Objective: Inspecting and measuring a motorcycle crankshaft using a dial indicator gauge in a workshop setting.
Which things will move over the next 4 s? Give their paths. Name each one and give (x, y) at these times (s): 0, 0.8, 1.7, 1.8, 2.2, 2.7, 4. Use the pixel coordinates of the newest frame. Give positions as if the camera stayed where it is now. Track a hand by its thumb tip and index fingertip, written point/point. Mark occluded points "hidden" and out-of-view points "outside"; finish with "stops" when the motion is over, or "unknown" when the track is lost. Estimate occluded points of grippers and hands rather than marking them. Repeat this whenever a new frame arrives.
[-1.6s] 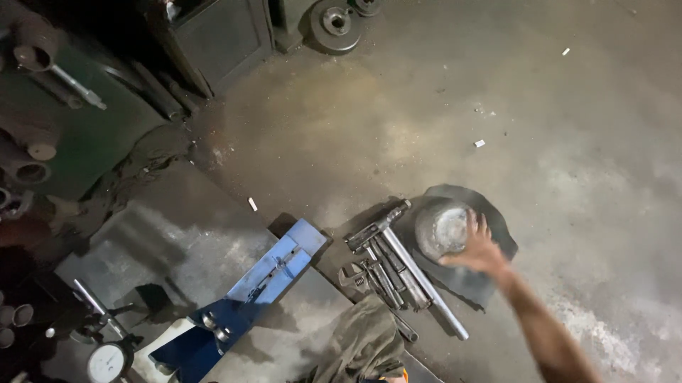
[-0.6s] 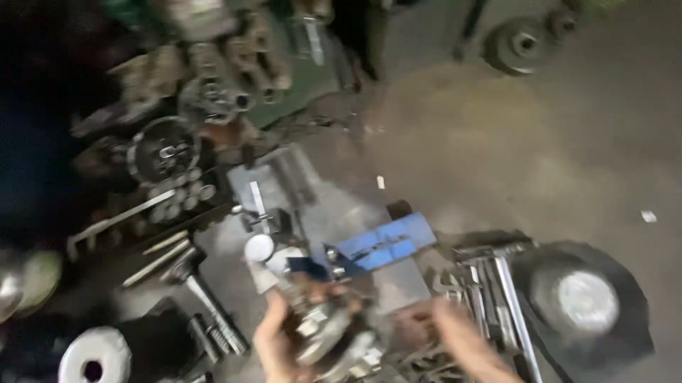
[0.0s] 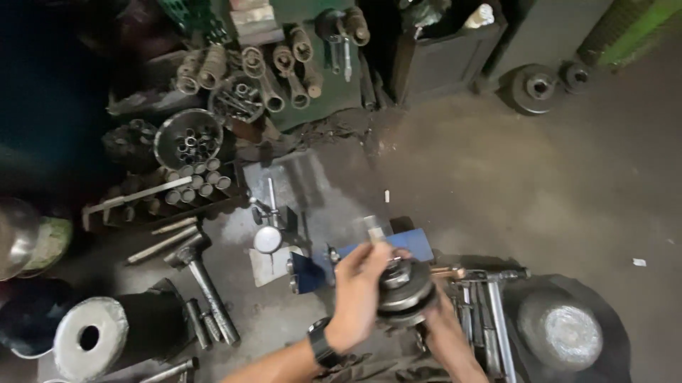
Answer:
steel motorcycle crankshaft with connecting rod: (403, 289) outside (425, 333) (394, 323) (343, 290) (340, 290) (346, 309)
left hand: (386, 246)/(400, 254) (334, 281)/(335, 272) (379, 328)/(385, 325) (351, 321)/(355, 307) (310, 306)/(313, 299) (310, 307)/(313, 308) (320, 320)/(309, 300)
right hand: (426, 296)/(415, 272) outside (448, 375)/(443, 291) (419, 355)/(412, 274) (374, 304)/(363, 244) (362, 282)/(359, 251) (392, 311)/(394, 310)

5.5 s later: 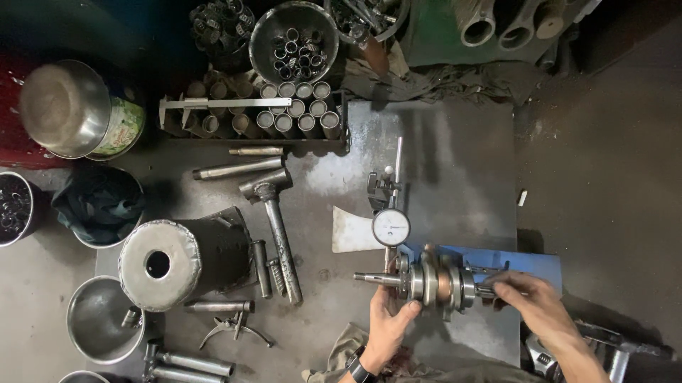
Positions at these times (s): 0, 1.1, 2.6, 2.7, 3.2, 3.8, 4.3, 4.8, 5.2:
steel motorcycle crankshaft with connecting rod: (441, 283) (442, 305) outside outside outside (463, 301) (437, 272) (432, 264) (424, 266)
left hand: (418, 304)/(399, 263) (379, 288)/(395, 272) (412, 265)/(415, 247) (403, 264)/(408, 247) (506, 363)/(515, 339) (400, 301)/(403, 286) (386, 274)/(388, 270) (382, 268)/(384, 264) (400, 282)/(387, 249)
right hand: (496, 296)/(492, 290) (507, 310)/(507, 305) outside outside outside (492, 357)/(496, 264) (472, 285)/(465, 223) (461, 270)/(460, 219) (473, 272)/(472, 279)

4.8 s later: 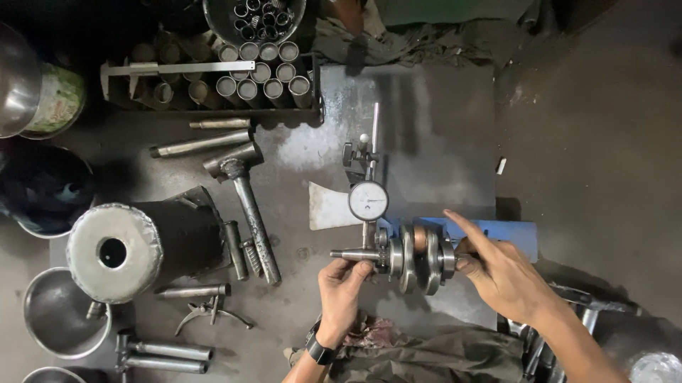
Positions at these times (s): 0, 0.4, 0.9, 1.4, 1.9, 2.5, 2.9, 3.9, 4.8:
steel motorcycle crankshaft with connecting rod: (420, 257) (411, 257) (409, 261) (408, 262) (409, 258) stops
left hand: (367, 265)/(369, 260) (387, 280)/(371, 243) (387, 281)/(372, 246) (383, 284)/(373, 248) (382, 281)/(373, 251) (382, 280)/(373, 250) (384, 283)/(368, 242) (385, 281)/(374, 247) (351, 259)/(363, 261)
right hand: (451, 264)/(447, 207) (462, 258)/(462, 265) (458, 267)/(458, 261) (460, 267)/(457, 247) (462, 259)/(463, 262) (465, 256)/(462, 255) (456, 272)/(457, 257) (460, 270)/(460, 258) (460, 259)/(461, 260)

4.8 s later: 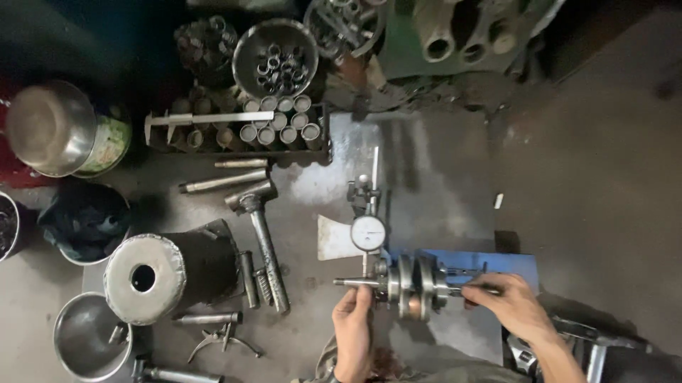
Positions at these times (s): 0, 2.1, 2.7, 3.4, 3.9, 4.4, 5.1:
steel motorcycle crankshaft with connecting rod: (416, 285) hidden hidden (455, 359) (522, 354) outside outside
round metal anvil block: hidden (655, 353) outside outside stops
right hand: (468, 289)/(469, 292) (667, 373)/(630, 376) outside (498, 328)/(449, 313) (573, 339)/(516, 305) outside outside

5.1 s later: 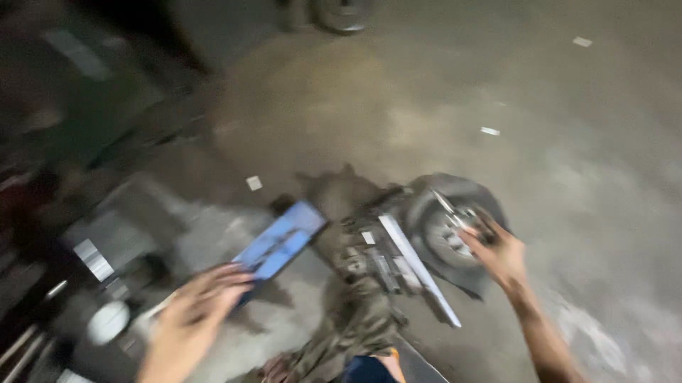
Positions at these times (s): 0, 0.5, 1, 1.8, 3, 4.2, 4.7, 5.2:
steel motorcycle crankshaft with connecting rod: (472, 227) (305, 253) (266, 273) (202, 305) (218, 301) (221, 303) (217, 304) (225, 302)
left hand: (230, 293)/(236, 278) (227, 317)/(234, 293) (203, 290)/(202, 288) (184, 337)/(182, 331) (179, 338)/(168, 316) (169, 347)/(168, 319) (175, 345)/(172, 319) (178, 344)/(177, 319)
right hand: (461, 235)/(477, 214) (371, 210)/(351, 178) unknown

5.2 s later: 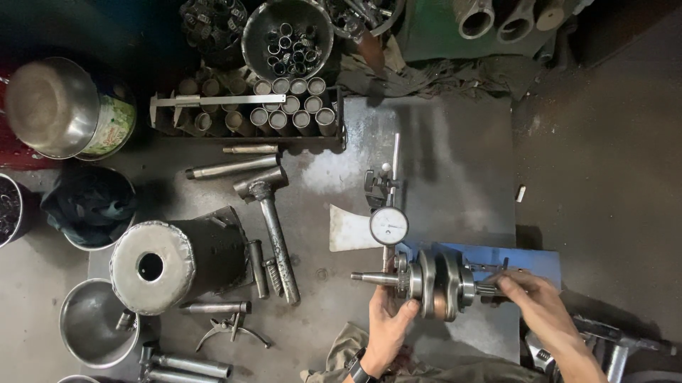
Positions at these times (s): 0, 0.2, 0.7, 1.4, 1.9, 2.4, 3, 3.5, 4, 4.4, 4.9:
steel motorcycle crankshaft with connecting rod: (438, 283) (438, 282) (441, 280) (439, 281) (437, 281) (437, 278) (437, 280) (436, 282) (440, 332) (528, 324) outside
left hand: (416, 301)/(400, 263) (416, 302)/(398, 264) (407, 310)/(388, 270) (414, 307)/(396, 268) (413, 307)/(396, 267) (410, 306)/(393, 266) (401, 299)/(391, 269) (386, 278)/(397, 287) (385, 282)/(417, 291) (562, 310)/(562, 291) (434, 270)/(438, 240)
right hand: (500, 283)/(494, 289) (492, 293)/(492, 288) (503, 281)/(496, 285) (491, 302)/(490, 282) (494, 287)/(492, 291) (492, 289)/(489, 280) (490, 297)/(486, 271) (498, 295)/(496, 287) (478, 351)/(445, 297) (558, 298)/(505, 275) outside

